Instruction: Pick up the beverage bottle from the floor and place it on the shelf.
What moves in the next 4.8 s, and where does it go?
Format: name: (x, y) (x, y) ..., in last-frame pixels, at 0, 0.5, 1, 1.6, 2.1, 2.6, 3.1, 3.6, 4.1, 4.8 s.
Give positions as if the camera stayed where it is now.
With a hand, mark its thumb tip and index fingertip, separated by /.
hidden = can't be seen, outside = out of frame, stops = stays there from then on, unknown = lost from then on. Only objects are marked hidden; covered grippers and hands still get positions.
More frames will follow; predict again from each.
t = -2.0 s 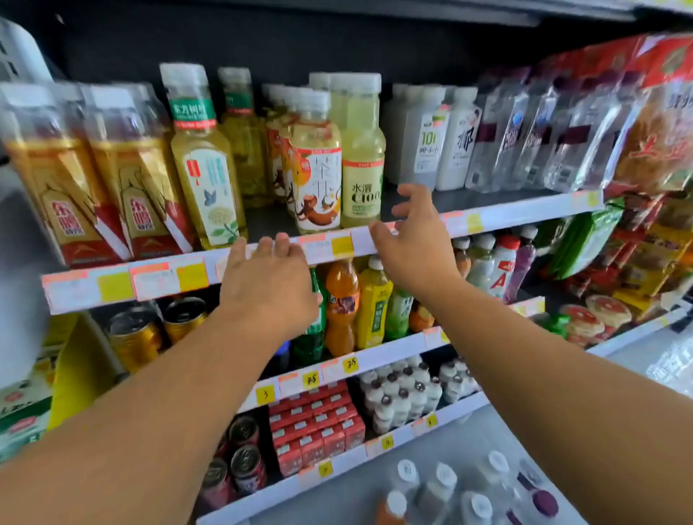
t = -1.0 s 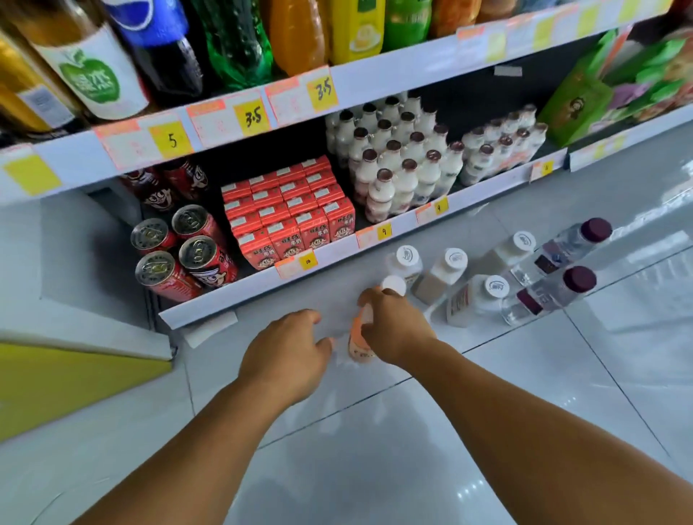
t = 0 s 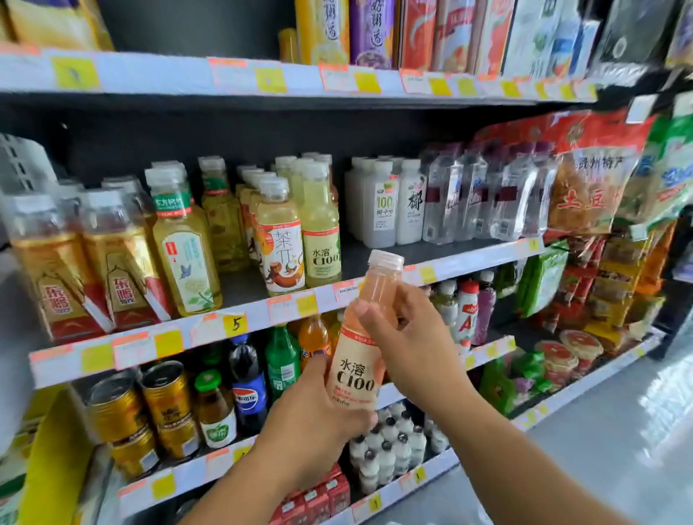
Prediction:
orange C100 drink bottle: (364, 333) (387, 227) (362, 218) (344, 211) (344, 202) stops
orange C100 drink bottle: outside outside outside outside outside outside outside outside (347, 377) (363, 258)
left hand: (378, 418)/(354, 371) (343, 322)/(319, 284) (318, 327)/(311, 279) (315, 326)/(313, 278) (311, 323)/(310, 286) (329, 363)/(322, 315) outside/(317, 506) outside (375, 451)/(350, 393) (391, 334)/(364, 312)
right hand: (358, 299)/(378, 278) (365, 236)/(406, 196) (352, 224)/(368, 196) (330, 218)/(347, 193) (360, 251)/(356, 233) (384, 439)/(378, 434) outside outside/(365, 515) (351, 325)/(369, 297) (330, 293)/(377, 230)

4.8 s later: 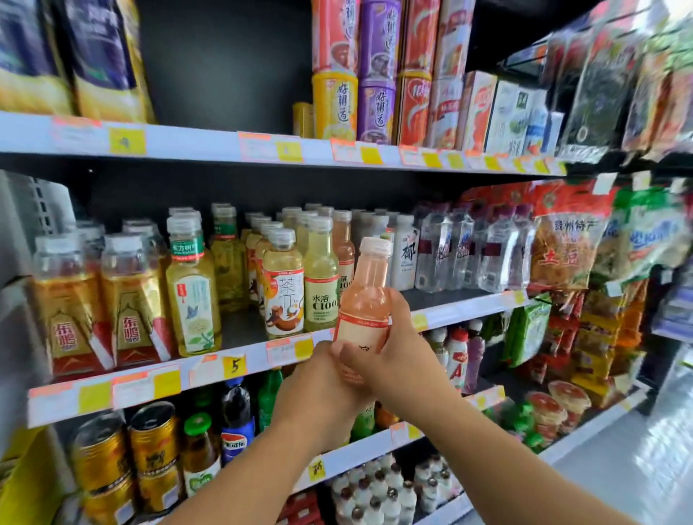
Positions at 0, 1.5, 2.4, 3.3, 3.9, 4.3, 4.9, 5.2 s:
orange C100 drink bottle: (365, 311) (357, 273) (352, 274) (364, 275) (345, 272) stops
100% coconut water bottle with green print: outside outside outside outside outside outside outside (394, 446)
left hand: (387, 382)/(361, 360) (308, 375)/(301, 327) (321, 367)/(304, 337) (308, 361)/(304, 349) (370, 505)/(341, 500) outside outside (403, 468)/(394, 423)
right hand: (332, 341)/(377, 283) (345, 292)/(367, 246) (345, 293)/(359, 245) (350, 301)/(376, 256) outside outside outside/(384, 523) (389, 418)/(392, 410)

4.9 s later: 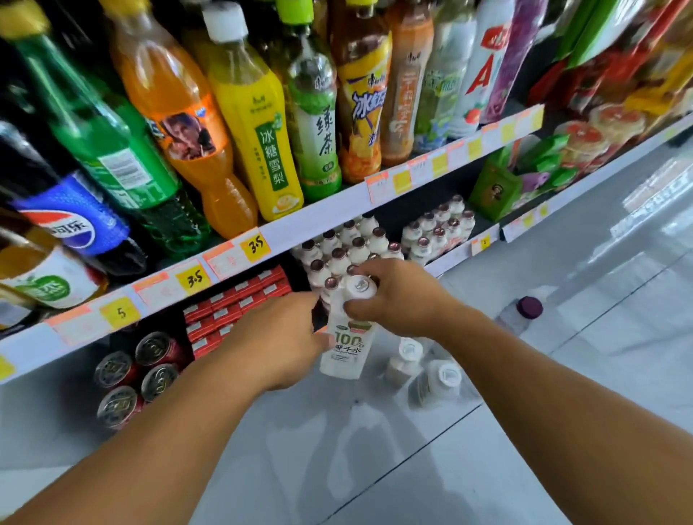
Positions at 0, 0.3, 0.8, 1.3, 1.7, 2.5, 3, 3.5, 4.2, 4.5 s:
100% coconut water bottle with green print: (349, 330) (343, 153) hidden hidden hidden outside outside hidden hidden hidden
left hand: (338, 336)/(328, 315) (374, 221)/(354, 135) unknown
right hand: (347, 308)/(356, 295) (330, 102)/(338, 76) unknown

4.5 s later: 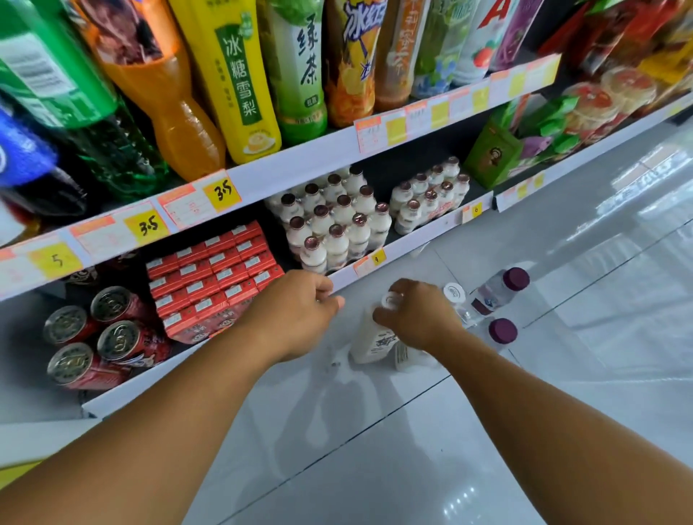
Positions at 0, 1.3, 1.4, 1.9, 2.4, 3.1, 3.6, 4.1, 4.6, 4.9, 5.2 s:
white coconut milk bottle with black character: (376, 331) hidden hidden hidden hidden outside outside outside outside stops

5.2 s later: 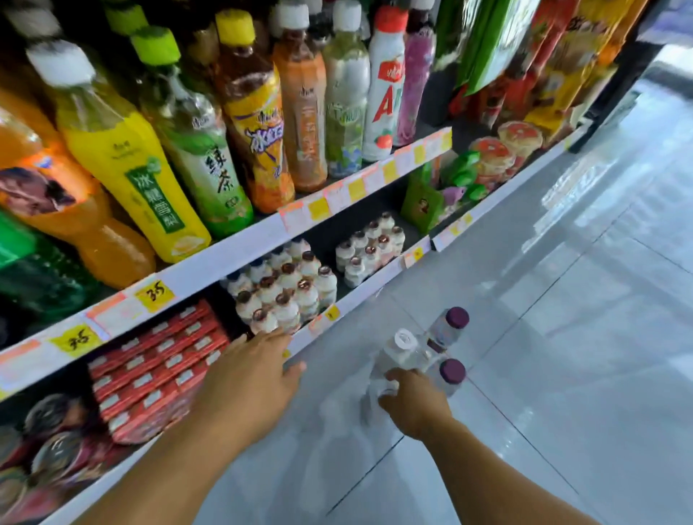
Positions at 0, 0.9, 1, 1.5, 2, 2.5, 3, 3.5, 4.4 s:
100% coconut water bottle with green print: (381, 398) (336, 350) (320, 317) hidden hidden hidden hidden hidden outside
left hand: (305, 356)/(292, 347) (318, 365)/(303, 325) (320, 352)/(299, 294) (198, 108)/(194, 43) unknown
right hand: (380, 393)/(387, 369) (346, 314)/(374, 319) (335, 272)/(371, 289) unknown

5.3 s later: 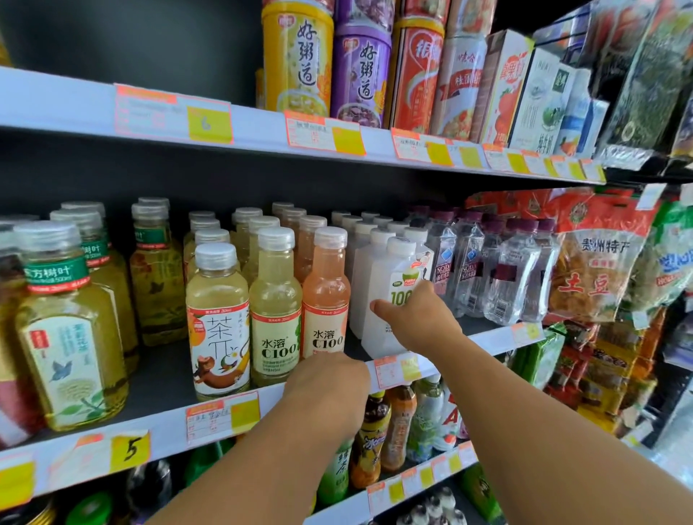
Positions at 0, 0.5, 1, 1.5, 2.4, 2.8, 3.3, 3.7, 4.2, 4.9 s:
100% coconut water bottle with green print: (392, 300) (391, 272) stops
white coconut milk bottle with black character: outside outside outside outside outside outside outside outside (387, 446) (421, 436)
left hand: (340, 395)/(343, 377) (357, 434)/(352, 427) outside outside outside/(361, 486) outside/(368, 463) (402, 520)/(379, 463) (413, 500)/(377, 450) (402, 427)/(367, 390) (420, 432)/(400, 394)
right hand: (372, 300)/(413, 297) (400, 383)/(427, 373) outside outside (375, 479)/(388, 468) (373, 380)/(396, 391) (370, 337)/(380, 358) (374, 334)/(384, 339) (355, 364)/(386, 337) (366, 401)/(388, 379)

